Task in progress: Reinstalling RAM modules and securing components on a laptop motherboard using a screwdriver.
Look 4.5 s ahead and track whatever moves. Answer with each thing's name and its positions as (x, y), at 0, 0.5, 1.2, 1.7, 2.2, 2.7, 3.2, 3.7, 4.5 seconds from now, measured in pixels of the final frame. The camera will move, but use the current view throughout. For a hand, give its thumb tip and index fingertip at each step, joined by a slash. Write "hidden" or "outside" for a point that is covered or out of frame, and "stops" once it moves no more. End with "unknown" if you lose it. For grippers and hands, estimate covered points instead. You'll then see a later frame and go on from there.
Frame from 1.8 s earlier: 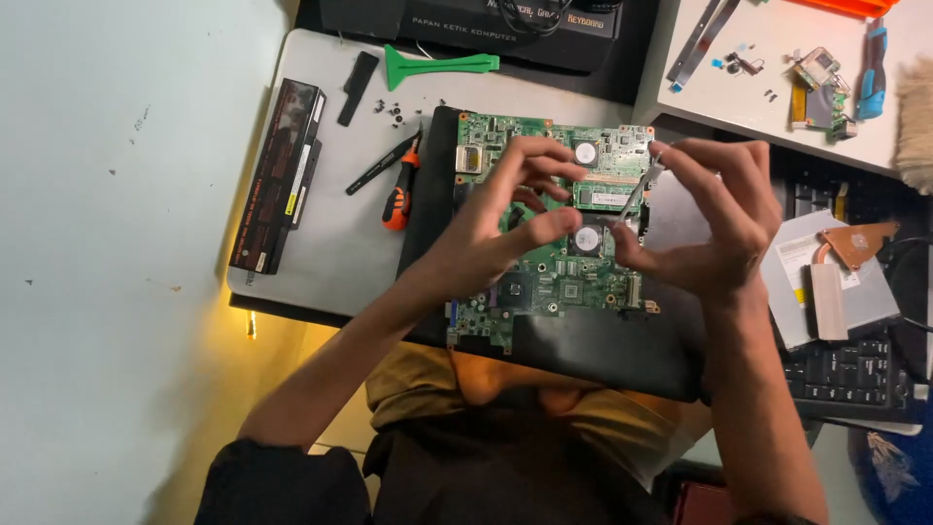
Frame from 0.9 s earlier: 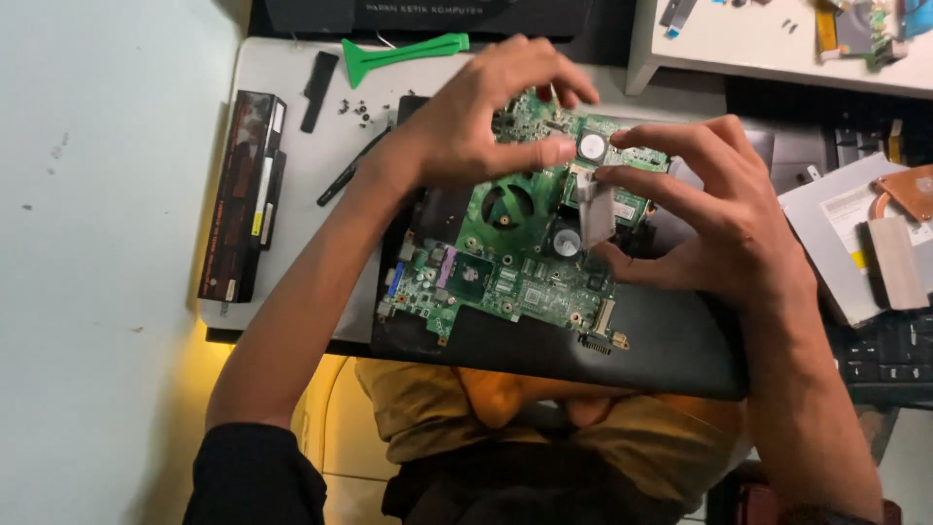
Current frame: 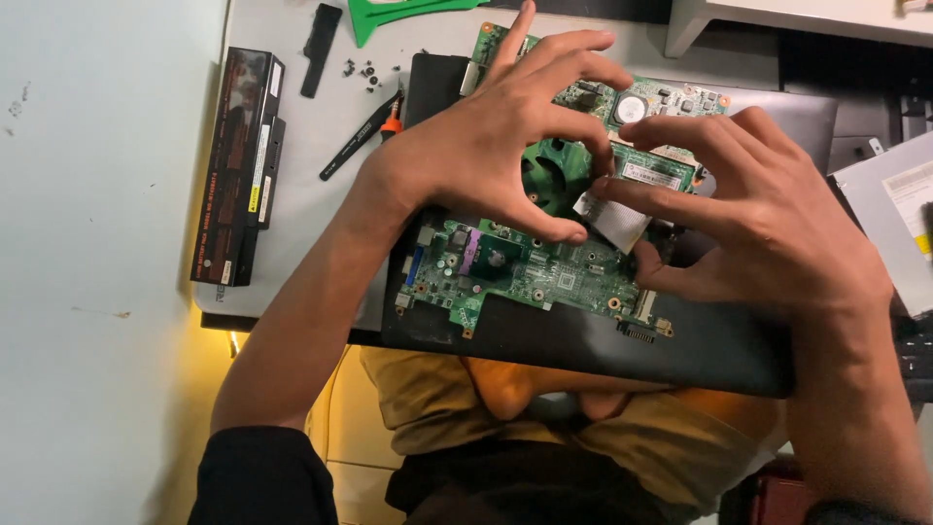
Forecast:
left hand: (584, 241)/(602, 165) (592, 223)/(605, 170) (586, 235)/(606, 175) (600, 222)/(589, 192) (588, 210)/(585, 194) (589, 213)/(579, 199) (583, 240)/(585, 197) stops
right hand: (651, 227)/(600, 193) (644, 257)/(650, 176) (627, 240)/(653, 179) (626, 263)/(642, 189) (625, 269)/(640, 196) (618, 272)/(634, 202) (614, 274)/(633, 206) (624, 273)/(641, 207) (620, 271)/(644, 207)

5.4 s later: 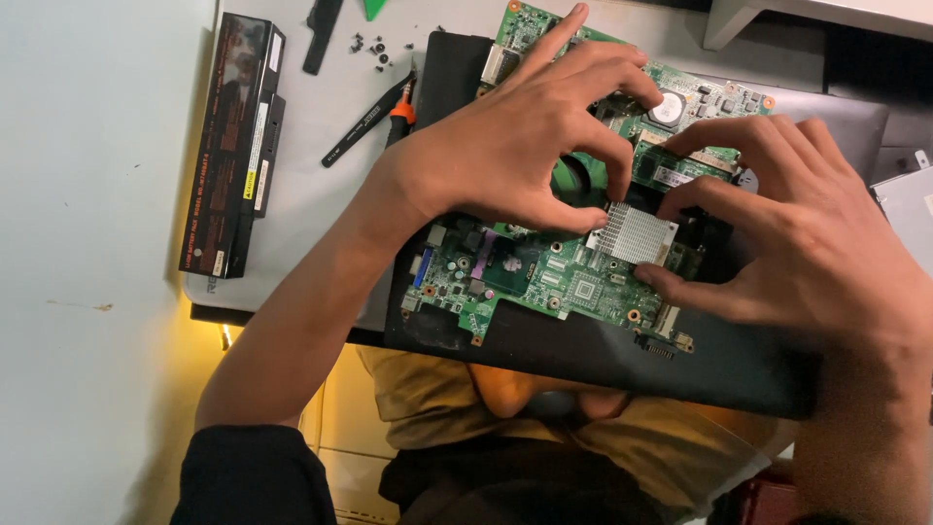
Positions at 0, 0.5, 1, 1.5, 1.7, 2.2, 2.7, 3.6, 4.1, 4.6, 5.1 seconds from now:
silver finned heatsink: (634, 235) (631, 237) (629, 238) (630, 239) (630, 238) (631, 237) (629, 237) (631, 247) (630, 256) stops
left hand: (609, 211)/(603, 200) (610, 210)/(603, 196) (610, 210)/(604, 196) (611, 208)/(603, 197) (612, 209)/(605, 196) (613, 209)/(605, 195) (616, 187)/(606, 190) (618, 197)/(595, 183) (612, 196)/(600, 182) (621, 251)/(612, 184) (622, 243)/(611, 181)
right hand: (649, 278)/(672, 210) (644, 278)/(674, 214) (642, 282)/(671, 215) (644, 281)/(674, 217) (645, 280)/(675, 216) (643, 281)/(675, 216) (646, 275)/(672, 210) (631, 259)/(641, 228) (669, 279)/(677, 215) (729, 212)/(728, 185) (729, 215)/(733, 191)

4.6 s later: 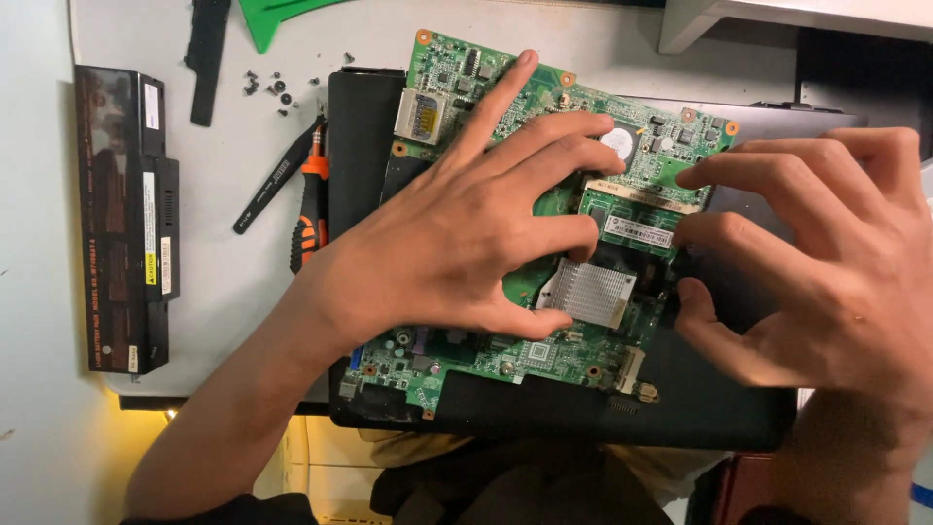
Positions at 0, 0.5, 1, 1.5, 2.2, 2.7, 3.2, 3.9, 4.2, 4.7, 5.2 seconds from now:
orange and black screwdriver: (312, 200) (312, 200) (312, 200) (312, 200) (312, 200) (312, 200) (312, 200) (312, 200) (312, 200) (295, 185) (150, 332)
black tweezers: (276, 179) (276, 179) (276, 179) (276, 179) (276, 179) (276, 179) (276, 179) (276, 179) (276, 179) (282, 163) (241, 282)
left hand: (574, 314)/(558, 249) (576, 306)/(556, 245) (580, 303)/(555, 247) (577, 303)/(550, 248) (567, 320)/(560, 248) (569, 316)/(554, 248) (566, 330)/(572, 261) outside (177, 97)/(182, 112) (271, 217)/(276, 182) (89, 331)/(142, 311)
right hand: (690, 267)/(688, 236) (689, 270)/(694, 243) (690, 270)/(693, 246) (689, 270)/(696, 244) (686, 276)/(687, 244) (685, 274)/(685, 236) (737, 209)/(746, 206) (770, 116)/(779, 137) (757, 116)/(759, 127) (745, 139)/(737, 164) (722, 167)/(720, 205)

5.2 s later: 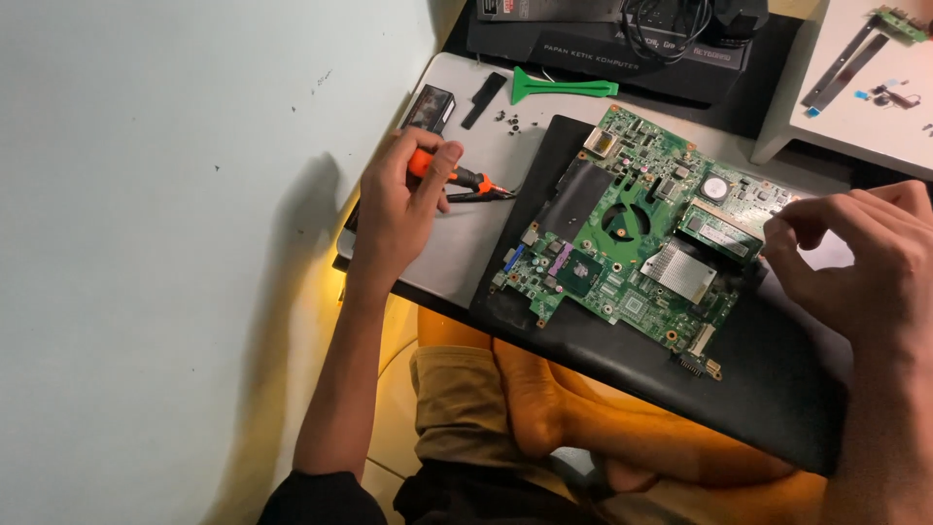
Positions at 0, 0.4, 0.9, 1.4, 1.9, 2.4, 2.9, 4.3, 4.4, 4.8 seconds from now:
orange and black screwdriver: (452, 174) (619, 202) (811, 219) (849, 194) (877, 223) (865, 220) (865, 211) (816, 222) stops
small screw: hidden hidden hidden hidden hidden hidden (710, 142) (726, 156) stops
left hand: (452, 147)/(450, 166) (652, 222)/(641, 178) outside/(916, 495) (558, 93)/(522, 122) (516, 122)/(513, 129) (523, 121)/(519, 124) (702, 144)/(709, 136) (717, 154)/(721, 138) stops
right hand: (789, 215)/(786, 235) (735, 282)/(796, 200) (814, 240)/(813, 226) (842, 222)/(855, 194) (838, 272)/(857, 258) (855, 242)/(855, 210) (850, 234)/(868, 203) (788, 215)/(834, 213) stops

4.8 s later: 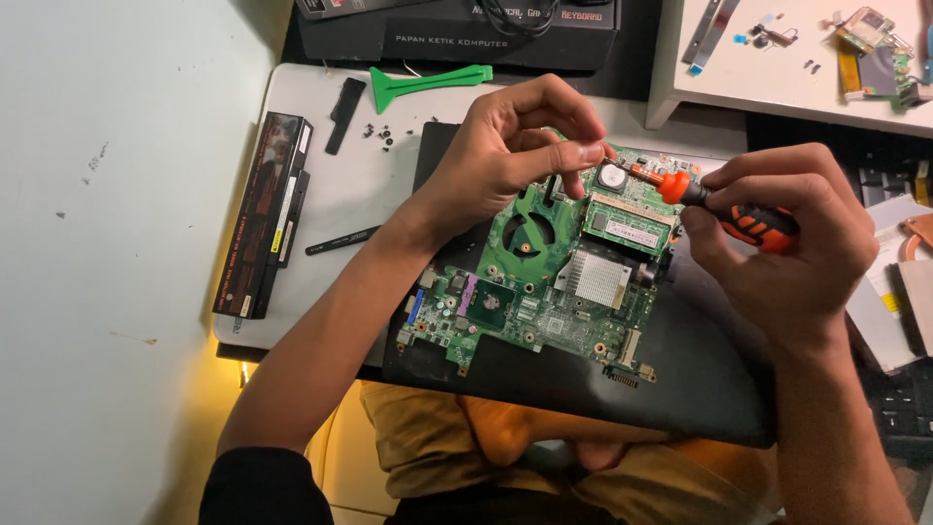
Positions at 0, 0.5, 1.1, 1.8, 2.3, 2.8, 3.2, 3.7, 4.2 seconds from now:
small screw: (606, 159) (617, 147) (617, 146) (635, 130) (624, 141) (615, 148) (614, 153) (617, 157) (609, 153)
left hand: (597, 157)/(595, 140) (602, 149)/(590, 131) (607, 150)/(627, 125) (611, 162)/(620, 143) (603, 136)/(623, 135) (599, 135)/(618, 141) (603, 149)/(614, 150) (606, 156)/(609, 146) (603, 157)/(602, 154)
right hand: (691, 200)/(728, 198) (683, 193)/(709, 205) (687, 192)/(711, 206) (694, 188)/(720, 203) (688, 195)/(709, 209) (682, 202)/(723, 201) stops

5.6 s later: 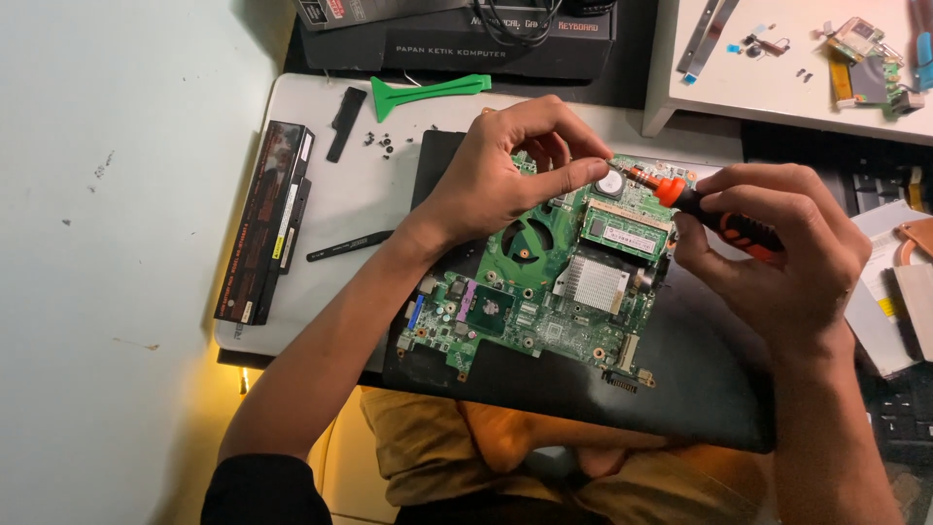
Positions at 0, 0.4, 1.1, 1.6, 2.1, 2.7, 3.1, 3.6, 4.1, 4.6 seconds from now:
orange and black screwdriver: (707, 210) (704, 207) (696, 211) (696, 208) (761, 199) (731, 244) (719, 248) (686, 255) (672, 243) (672, 252)
small screw: (609, 163) (609, 165) (602, 176) (603, 173) (624, 194) (627, 271) (626, 271) (621, 272) stops
left hand: (603, 170)/(605, 160) (601, 172)/(605, 161) (597, 182)/(599, 172) (596, 177)/(601, 165) (619, 207)/(627, 171) (608, 223)/(609, 223) (610, 225)/(604, 223) (608, 234)/(602, 232) (605, 241)/(601, 238) (603, 240)/(601, 238)
right hand: (683, 206)/(719, 200) (675, 206)/(708, 198) (669, 207)/(702, 187) (676, 224)/(721, 174) (742, 189)/(765, 179) (680, 238)/(719, 230) (669, 240)/(707, 236) (669, 260)/(689, 221) (672, 223)/(680, 189) (649, 225)/(737, 228)

